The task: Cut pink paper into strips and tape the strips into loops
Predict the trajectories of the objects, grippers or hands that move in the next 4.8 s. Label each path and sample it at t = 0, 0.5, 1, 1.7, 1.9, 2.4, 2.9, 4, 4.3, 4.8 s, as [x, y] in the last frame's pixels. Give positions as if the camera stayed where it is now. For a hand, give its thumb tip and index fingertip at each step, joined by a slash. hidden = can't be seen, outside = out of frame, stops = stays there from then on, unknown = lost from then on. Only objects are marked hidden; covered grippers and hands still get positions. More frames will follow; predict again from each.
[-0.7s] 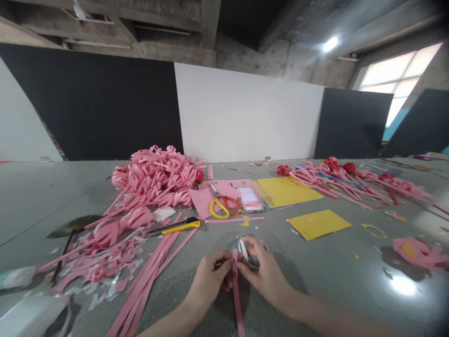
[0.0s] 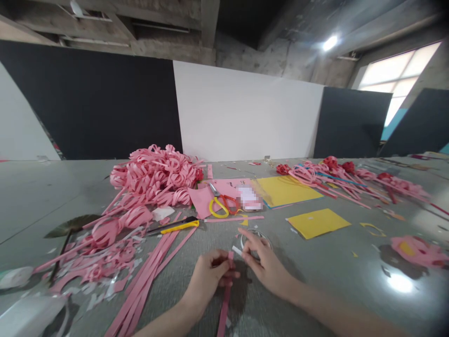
pink paper strip: [227, 295] [235, 297] [234, 298] [241, 298] [242, 298] [234, 300] [238, 302] [244, 298] [242, 298] [250, 285]
left hand: [236, 260]/[234, 261] [238, 264]/[240, 259] [240, 265]/[243, 265] [242, 266]/[246, 263] [241, 265]/[244, 264] [235, 261]/[237, 269] [231, 270]/[234, 280] [234, 251]/[225, 266] [235, 252]/[229, 266] [234, 256]/[244, 261]
right hand: [246, 251]/[238, 231] [240, 257]/[237, 234] [241, 255]/[237, 234] [241, 254]/[236, 239] [242, 254]/[236, 239] [244, 261]/[236, 249] [241, 269]/[242, 275] [249, 269]/[250, 272] [243, 269]/[243, 264] [246, 252]/[251, 248]

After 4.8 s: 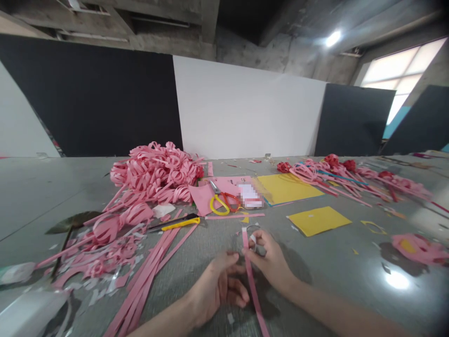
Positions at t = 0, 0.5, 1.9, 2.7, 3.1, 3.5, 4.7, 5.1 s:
pink paper strip: [251, 282] [238, 238] [235, 290] [235, 294] [236, 296] stops
thin roll of white tape: [258, 241] [267, 239] [263, 241] [259, 240] [258, 242] [258, 242] [260, 246] [263, 246]
left hand: [235, 253]/[245, 258] [236, 270]/[242, 246] [235, 249]/[234, 261] [238, 257]/[240, 256] [239, 261]/[243, 256] [241, 259]/[243, 263] [235, 256]/[236, 272] [235, 258]/[238, 273]
right hand: [246, 249]/[252, 245] [258, 232]/[258, 237] [249, 245]/[241, 239] [244, 255]/[237, 233] [241, 256]/[235, 235] [241, 255]/[235, 235] [247, 258]/[238, 246] [244, 257]/[241, 260]

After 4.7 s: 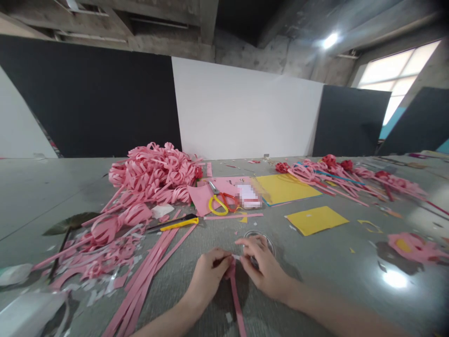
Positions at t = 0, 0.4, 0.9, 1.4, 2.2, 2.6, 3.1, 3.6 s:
pink paper strip: [236, 298] [235, 298] [239, 299] [245, 299] [241, 291] [243, 291] [242, 275] [267, 207]
left hand: [233, 255]/[234, 272] [233, 258]/[236, 272] [233, 265]/[236, 276] [239, 259]/[236, 269] [228, 245]/[223, 257] [229, 246]/[225, 259] [232, 222]/[232, 234] [245, 192]/[244, 193]
right hand: [245, 257]/[236, 245] [242, 256]/[239, 260] [241, 264]/[243, 271] [244, 262]/[246, 272] [240, 271]/[240, 258] [241, 274]/[240, 263] [245, 265]/[235, 255] [241, 270]/[230, 257]

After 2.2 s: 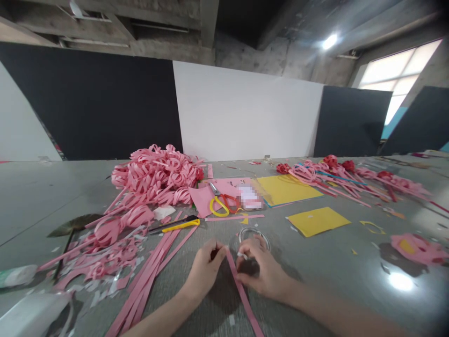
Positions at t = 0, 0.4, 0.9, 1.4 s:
pink paper strip: [242, 292] [244, 292] [243, 276] [268, 208]
left hand: [229, 246]/[224, 259] [230, 248]/[226, 260] [233, 223]/[233, 235] [246, 193]/[245, 194]
right hand: [241, 272]/[241, 259] [243, 276]/[241, 264] [246, 266]/[236, 256] [242, 271]/[231, 259]

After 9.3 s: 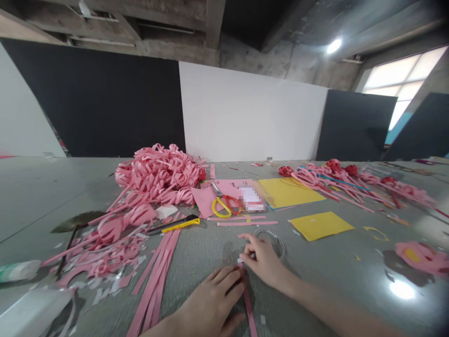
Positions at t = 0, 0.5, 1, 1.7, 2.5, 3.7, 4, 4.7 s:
pink paper strip: [248, 301] [248, 302] [248, 301] [247, 296] [242, 295] [243, 292] [247, 291] [250, 288]
left hand: [242, 318]/[251, 289] [243, 318]/[253, 291] [242, 321]/[250, 294] [235, 256]/[241, 260] [235, 257]/[240, 265] [236, 243]/[230, 254] [234, 241]/[229, 255] [233, 236]/[235, 246]
right hand: [244, 254]/[238, 239] [245, 256]/[237, 242] [245, 257]/[235, 244] [250, 248]/[241, 239] [247, 257]/[243, 261] [247, 265]/[247, 262] [246, 262]/[247, 259] [245, 260]/[249, 254]

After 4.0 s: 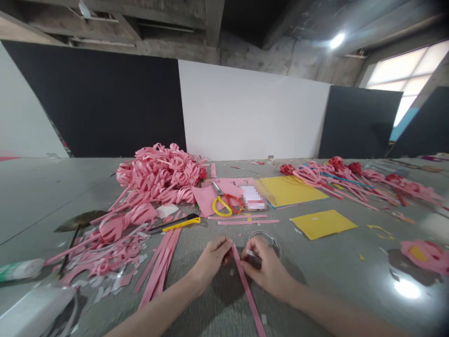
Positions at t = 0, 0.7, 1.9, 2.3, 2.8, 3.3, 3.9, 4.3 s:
pink paper strip: [248, 290] [251, 287] [251, 273] [249, 281] [241, 286] [238, 294] [238, 297] [239, 297]
left hand: [234, 239]/[230, 254] [233, 234]/[236, 245] [236, 284]/[260, 261] [234, 241]/[234, 236] [239, 242]/[238, 255] [244, 258]/[244, 260] [246, 260]/[247, 264] [247, 259]/[247, 265]
right hand: [247, 261]/[248, 258] [246, 258]/[250, 253] [249, 245]/[258, 242] [247, 254]/[253, 250] [251, 245]/[247, 246] [248, 251]/[243, 233] [247, 253]/[244, 238] [247, 253]/[244, 239]

